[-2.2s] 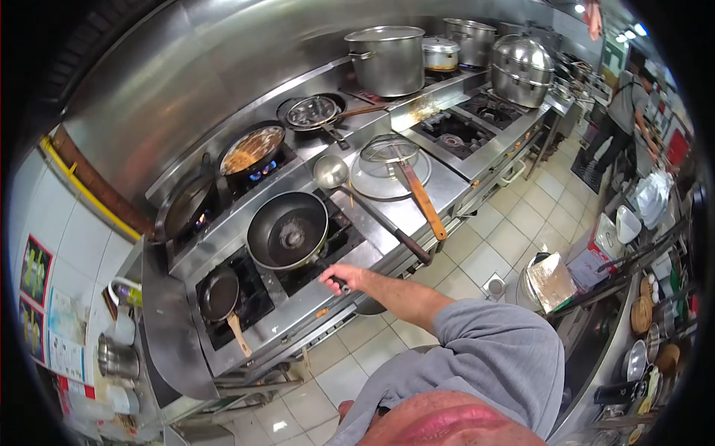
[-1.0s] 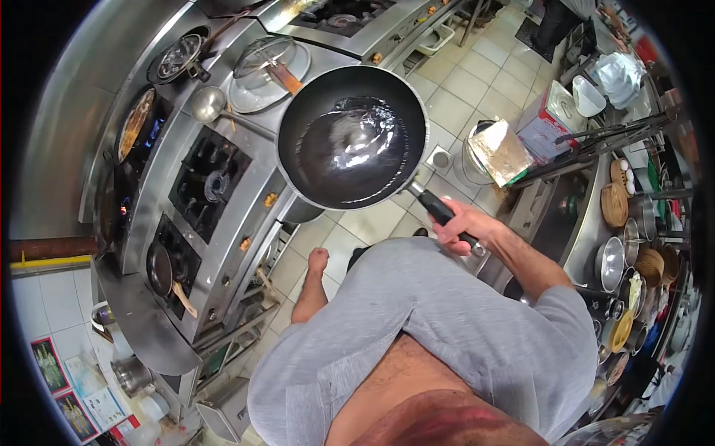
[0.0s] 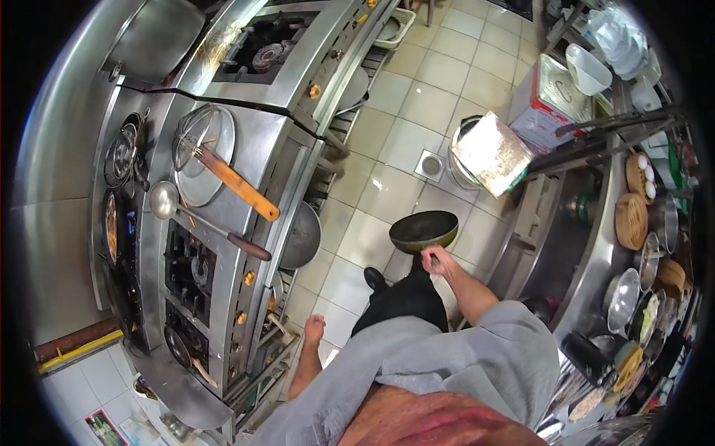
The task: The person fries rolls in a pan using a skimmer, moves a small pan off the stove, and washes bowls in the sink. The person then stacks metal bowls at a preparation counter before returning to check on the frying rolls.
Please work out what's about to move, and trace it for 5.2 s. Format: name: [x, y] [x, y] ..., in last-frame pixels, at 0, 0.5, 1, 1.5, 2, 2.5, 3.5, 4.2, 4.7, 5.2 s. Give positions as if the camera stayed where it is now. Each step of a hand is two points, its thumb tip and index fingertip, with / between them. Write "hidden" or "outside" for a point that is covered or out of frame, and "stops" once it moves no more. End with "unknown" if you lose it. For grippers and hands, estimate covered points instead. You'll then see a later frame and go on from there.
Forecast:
black wok with black handle: [423, 231] [404, 173] [389, 224] [355, 282] [276, 312] hidden hidden hidden hidden hidden
left hand: [321, 322]/[323, 320] [336, 351]/[338, 354] [355, 368]/[353, 364] [333, 391]/[333, 388] [364, 406]/[367, 405] [352, 389]/[355, 389] [318, 390]/[321, 387] [314, 405]/[315, 405] [280, 390]/[278, 388] [288, 391]/[289, 393]
right hand: [425, 253]/[431, 257] [388, 186]/[393, 185] [432, 267]/[432, 262] [402, 304]/[405, 306] [308, 317]/[307, 311] [267, 310]/[263, 304] [298, 309]/[296, 309] [274, 344]/[271, 339] [278, 345]/[274, 336] [287, 336]/[284, 326]

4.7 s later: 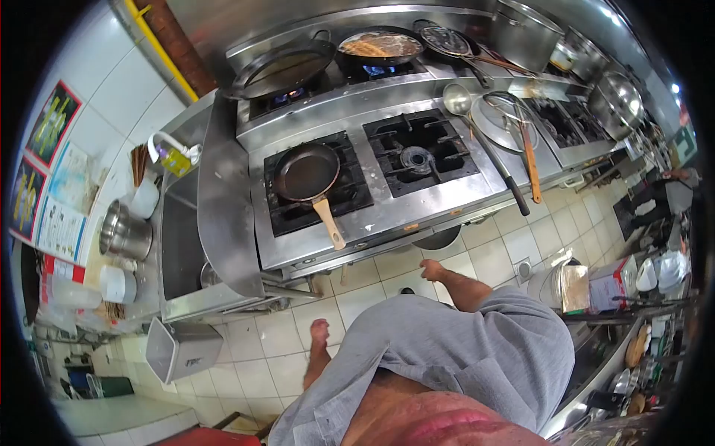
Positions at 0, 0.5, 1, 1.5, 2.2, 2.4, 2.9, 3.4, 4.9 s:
left hand: [325, 323]/[326, 319] [330, 330]/[326, 334] [339, 317]/[340, 320] [336, 334]/[337, 334] [336, 335]/[333, 334] [335, 332]/[333, 331] [332, 339]/[332, 340] [337, 380]/[340, 379] [191, 262]/[191, 256]
right hand: [423, 276]/[420, 266] [442, 275]/[439, 267] [445, 271]/[442, 260] [440, 267]/[439, 257] [440, 269]/[439, 262] [438, 273]/[437, 265] [426, 275]/[425, 268] [385, 284]/[385, 278] [186, 151]/[193, 151]

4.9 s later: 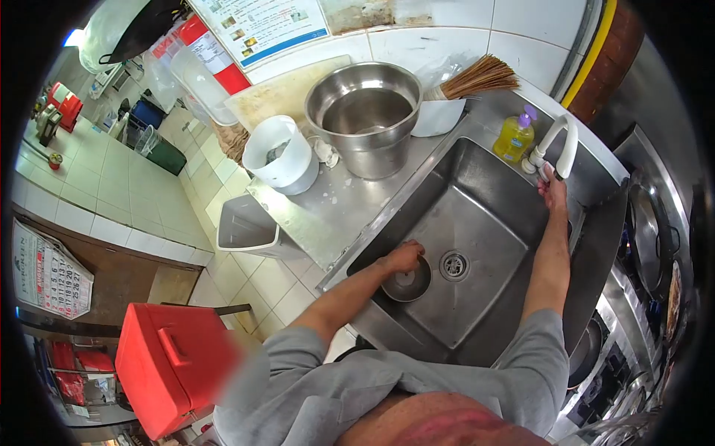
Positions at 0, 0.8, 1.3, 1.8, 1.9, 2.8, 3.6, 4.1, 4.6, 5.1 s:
steel mixing bowl: [406, 279] [430, 273] [429, 258] [428, 236] [439, 238] [524, 237] [484, 240] [413, 278] [425, 254] [499, 228]
green scouring sponge: [277, 152] [277, 152] [272, 159] [295, 137] [370, 177] [508, 216] [435, 197] [357, 181] [261, 151] hidden
left hand: [418, 262]/[423, 253] [426, 272]/[431, 261] [375, 252]/[393, 238] [400, 225]/[414, 215] [416, 218]/[421, 213] [505, 220]/[505, 214] [471, 234]/[465, 223] [404, 257]/[404, 246] [403, 252]/[406, 242] [472, 234]/[472, 226]
right hand: [548, 165]/[546, 169] [424, 199]/[426, 195] [285, 153]/[268, 152] [305, 146]/[311, 121] [372, 186]/[384, 164] [505, 214]/[506, 211] [495, 263]/[486, 248] [366, 175]/[372, 163] [323, 166]/[324, 161] [555, 173]/[561, 178]

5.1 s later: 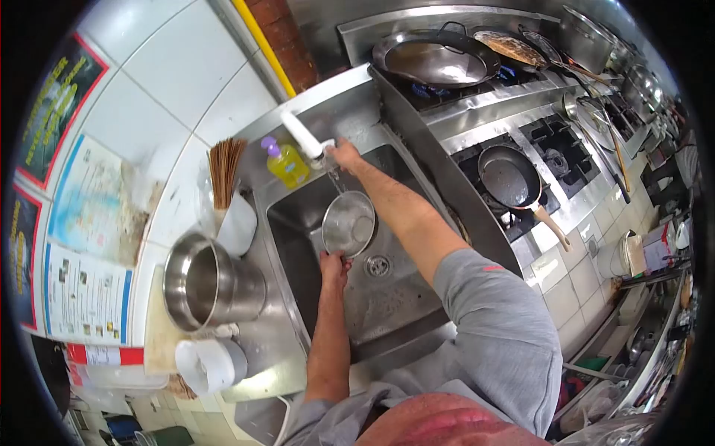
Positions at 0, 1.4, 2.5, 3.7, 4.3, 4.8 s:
steel mixing bowl: [349, 224] [365, 235] [372, 213] [366, 217] [367, 302] [387, 342]
left hand: [342, 251]/[337, 247] [352, 188]/[353, 186] [353, 202]/[345, 195] [350, 212]/[350, 205] [347, 317]/[347, 316] [363, 351]/[366, 345]
right hand: [327, 146]/[337, 140] [374, 212]/[372, 208] [373, 234]/[371, 231] [329, 155]/[325, 137] [337, 177]/[339, 181] [449, 326]/[452, 310]

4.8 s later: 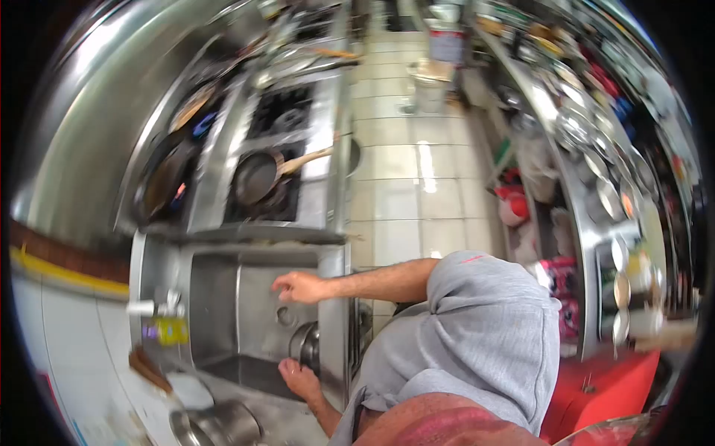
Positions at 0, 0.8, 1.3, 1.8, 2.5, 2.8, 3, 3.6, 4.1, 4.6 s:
steel mixing bowl: [305, 347] [423, 141] [470, 97] [543, 92] [574, 120] hidden hidden hidden hidden hidden
steel mixing bowl: hidden [585, 115] [576, 120] [596, 119] [580, 118] [594, 118] [601, 118] [597, 116] [592, 121] [586, 99]
steel mixing bowl: hidden hidden hidden [572, 127] [573, 114] [573, 108] [576, 105] [548, 82] [555, 72] [555, 72]
steel mixing bowl: hidden hidden hidden hidden hidden hidden [575, 104] [575, 104] [570, 99] [570, 80]
left hand: [301, 368]/[297, 363] [411, 156]/[404, 159] [452, 96]/[448, 94] [528, 85]/[522, 83] [563, 111]/[558, 107] [565, 99]/[560, 99] [566, 96]/[560, 96] [533, 82]/[533, 87] [562, 109]/[561, 103] [566, 94]/[564, 92]
right hand: [284, 298]/[277, 288] [503, 127]/[505, 118] [586, 134]/[593, 140] [606, 133]/[609, 140] [593, 127]/[596, 127] [606, 130]/[608, 132] [611, 130]/[613, 132] [606, 131]/[608, 134] [602, 137]/[605, 140] [597, 112]/[600, 116]

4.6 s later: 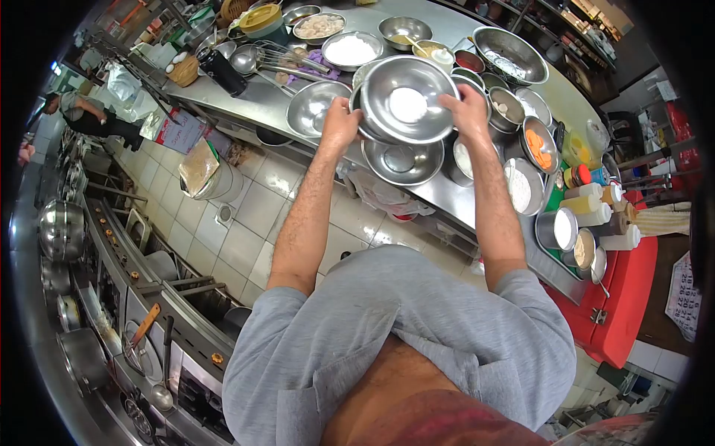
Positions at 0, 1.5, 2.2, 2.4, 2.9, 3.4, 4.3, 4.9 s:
steel mixing bowl: [409, 100] [401, 165] [401, 165] [401, 165] hidden hidden hidden hidden
steel mixing bowl: [314, 109] [376, 124] [308, 191] hidden hidden hidden hidden hidden
steel mixing bowl: [363, 116] [413, 150] hidden hidden hidden hidden hidden hidden
left hand: [362, 110]/[355, 106] [350, 140]/[337, 128] [316, 199]/[313, 201] [287, 269]/[289, 274] [274, 369]/[281, 371] [293, 370]/[299, 367] [318, 372]/[323, 368] [300, 361]/[304, 355]
right hand: [441, 98]/[445, 90] [446, 155]/[445, 157] [397, 204]/[405, 186] [315, 208]/[317, 192] [183, 303]/[181, 297] [171, 360]/[172, 359] [130, 397]/[134, 391] [138, 412]/[138, 413]

